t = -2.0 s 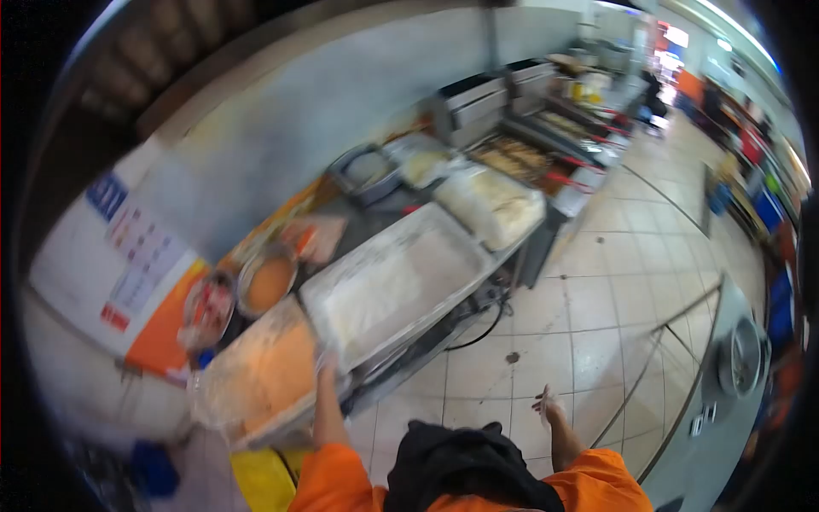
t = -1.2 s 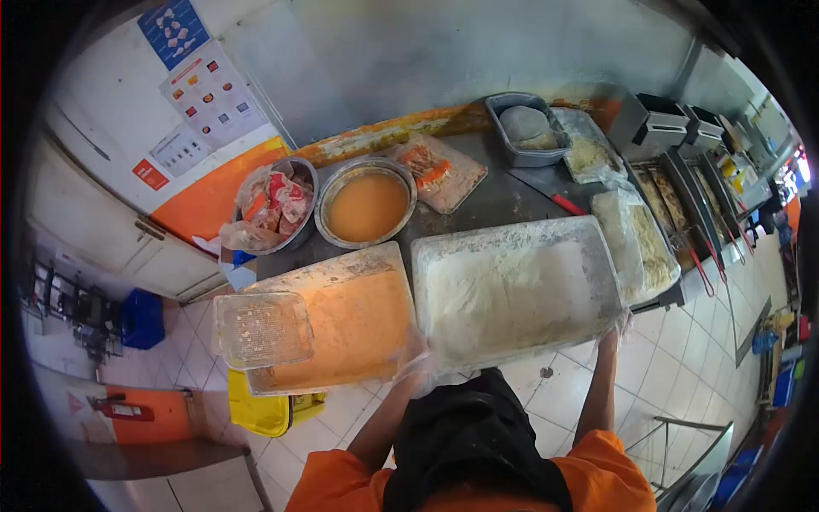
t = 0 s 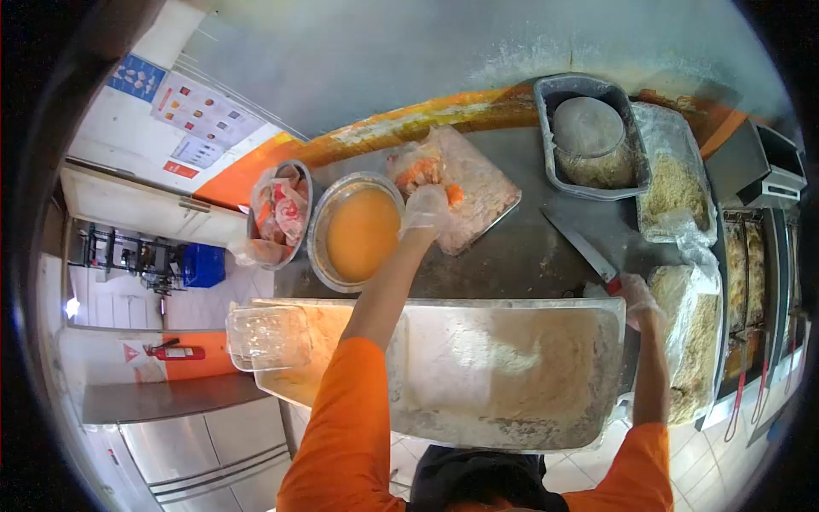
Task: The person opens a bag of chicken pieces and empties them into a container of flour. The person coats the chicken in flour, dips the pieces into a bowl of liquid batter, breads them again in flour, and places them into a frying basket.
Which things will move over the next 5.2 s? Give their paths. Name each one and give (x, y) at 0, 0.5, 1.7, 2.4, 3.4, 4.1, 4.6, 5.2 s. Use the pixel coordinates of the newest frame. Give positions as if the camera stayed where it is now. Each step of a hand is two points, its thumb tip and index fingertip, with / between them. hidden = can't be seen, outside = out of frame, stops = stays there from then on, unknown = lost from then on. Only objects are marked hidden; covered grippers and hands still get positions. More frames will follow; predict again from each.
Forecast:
red-handled knife: (589, 253) (586, 254) (643, 317) (549, 328) (475, 287) (581, 233) (556, 257) (556, 257)
clear and orange chicken bag: (422, 177) (452, 209) (452, 220) (491, 275) (492, 280) (478, 277) (465, 269) (429, 220)
left hand: (447, 208)/(436, 202) (473, 225)/(466, 224) (464, 173)/(455, 168) (508, 285)/(503, 279) (474, 290)/(485, 287) (437, 264)/(433, 262) (381, 282)/(373, 266) (362, 312)/(390, 276)
right hand: (615, 285)/(620, 283) (616, 287)/(608, 294) (635, 392)/(635, 385) (572, 382)/(564, 390) (496, 334)/(482, 350) (610, 264)/(613, 254) (432, 269)/(437, 254) (418, 241)/(422, 226)

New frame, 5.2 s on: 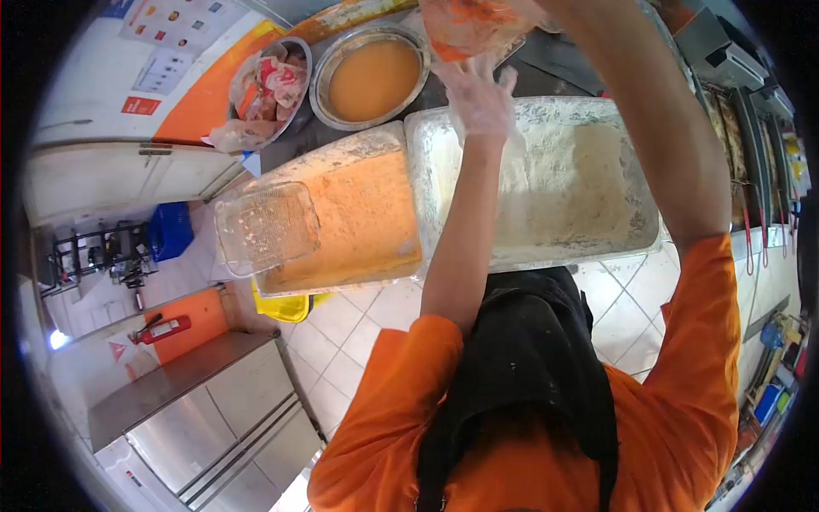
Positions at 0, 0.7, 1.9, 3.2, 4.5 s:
clear and orange chicken bag: (471, 26) (533, 131) (591, 169) (651, 146) (598, 167)
left hand: (444, 67)/(460, 46) (420, 123)/(447, 113) (664, 136)/(618, 138) (515, 214)/(505, 196) (522, 153)/(522, 154)
right hand: (496, 3)/(490, 2) (606, 65)/(605, 54) (622, 155)/(611, 139) (668, 130)/(661, 128) (601, 155)/(599, 146)

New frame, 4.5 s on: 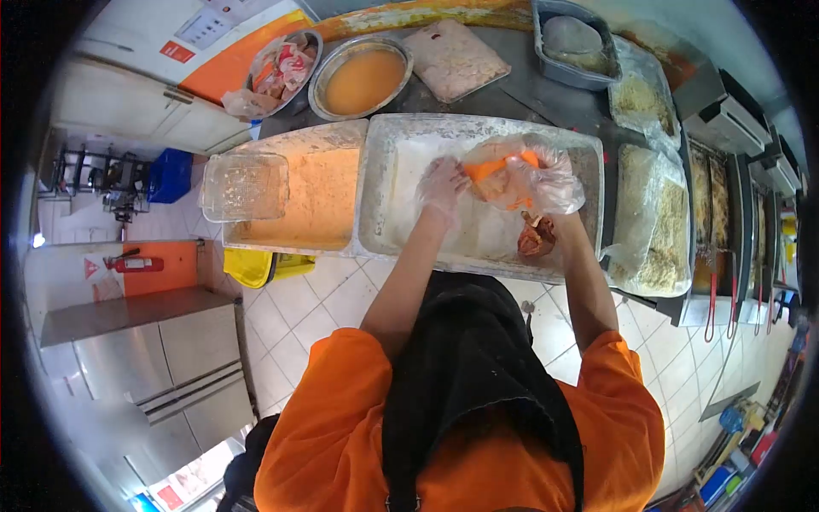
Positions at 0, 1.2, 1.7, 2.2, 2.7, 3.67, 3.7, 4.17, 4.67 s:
clear and orange chicken bag: (505, 173) (489, 175) (467, 130) (440, 127) (369, 71) (170, 186) (174, 191) (229, 249) (241, 251)
left hand: (452, 159)/(454, 161) (403, 138)/(418, 135) (358, 172)/(363, 163) (199, 227)/(202, 227) (184, 284)/(189, 282) (202, 309)/(204, 308) (202, 309)/(204, 308) (213, 339)/(215, 338) (235, 281)/(237, 278)
right hand: (509, 161)/(511, 154) (491, 184)/(498, 164) (468, 127)/(470, 119) (439, 112)/(447, 98) (360, 56)/(377, 39) (151, 194)/(149, 187) (155, 199)/(154, 192) (208, 249)/(205, 244) (265, 272)/(271, 263)

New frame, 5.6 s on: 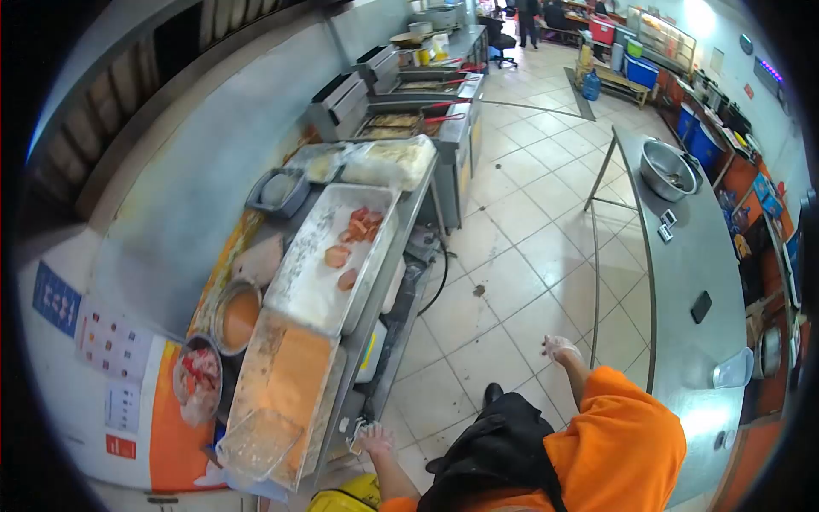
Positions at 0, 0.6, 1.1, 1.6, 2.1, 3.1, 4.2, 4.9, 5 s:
small white bag of flour: hidden hidden hidden hidden hidden hidden hidden (463, 246) (416, 201)
left hand: (360, 429)/(368, 426) (353, 392)/(364, 383) (343, 365)/(350, 361) (341, 362)/(342, 362) (331, 369)/(333, 365) (341, 365)/(345, 364) (346, 368)/(352, 369) (388, 366)/(392, 366) (353, 349)/(365, 346)
right hand: (547, 340)/(546, 348) (594, 412)/(594, 413) (586, 424)/(584, 433) (587, 435)/(585, 444) (473, 363)/(475, 364) (380, 342)/(384, 342) (378, 322)/(381, 322) (448, 228)/(460, 227) (399, 186)/(409, 187)

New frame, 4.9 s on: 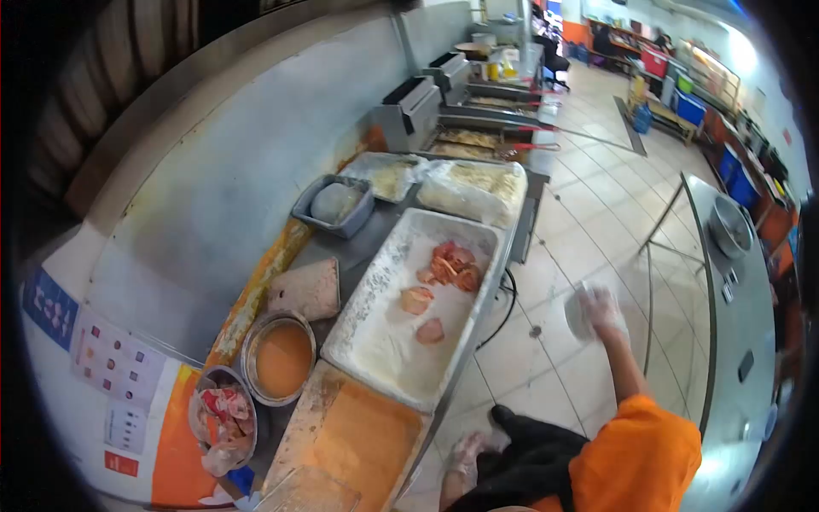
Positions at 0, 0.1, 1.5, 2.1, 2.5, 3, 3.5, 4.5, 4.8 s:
red-handled knife: hidden hidden (371, 240) (375, 237) (367, 220) (394, 198) (402, 203) (410, 214) (410, 210)
small white bag of flour: (586, 314) (570, 267) (351, 261) (356, 270) (355, 276) (357, 274) (359, 259) (358, 264) (356, 265)
left hand: (474, 435)/(474, 432) (457, 433)/(466, 424) (346, 244)/(343, 258) (339, 256)/(340, 263) (340, 265)/(338, 268) (350, 263)/(344, 271) (338, 249)/(335, 258) (343, 283)/(345, 278) (344, 286)/(346, 277)
right hand: (581, 295)/(588, 292) (565, 249)/(567, 249) (400, 225)/(394, 224) (399, 223)/(395, 224) (391, 209)/(392, 211) (419, 196)/(419, 198) (428, 207)/(430, 211) (436, 217)/(439, 222) (437, 214)/(439, 219)

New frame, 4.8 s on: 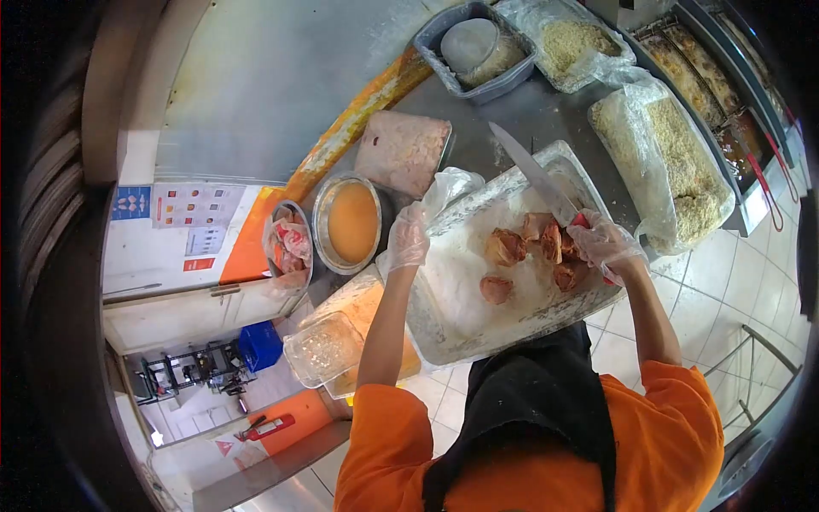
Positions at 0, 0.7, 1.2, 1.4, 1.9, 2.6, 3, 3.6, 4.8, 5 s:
red-handled knife: (545, 187) (529, 197) (534, 193) (545, 191) (515, 217) (502, 216) (459, 186) (463, 209) (455, 195) (459, 210)
small white bag of flour: (448, 192) (451, 192) (450, 194) (453, 203) (460, 205) (456, 211) (462, 211) (466, 207) (452, 211) (451, 215)
left hand: (417, 221)/(424, 211) (445, 216)/(437, 212) (429, 215)/(426, 213) (431, 225)/(424, 223) (439, 201)/(439, 196) (439, 211)/(446, 203) (438, 208)/(444, 201) (439, 213)/(448, 206) (437, 207)/(429, 206) (432, 213)/(428, 212)
right hand: (572, 228)/(572, 232) (557, 239)/(560, 243) (562, 234)/(564, 238) (569, 230)/(569, 235) (538, 243)/(534, 235) (526, 244)/(526, 246) (479, 221)/(479, 229) (476, 233)/(473, 245) (473, 228)/(472, 240) (470, 227)/(470, 242)

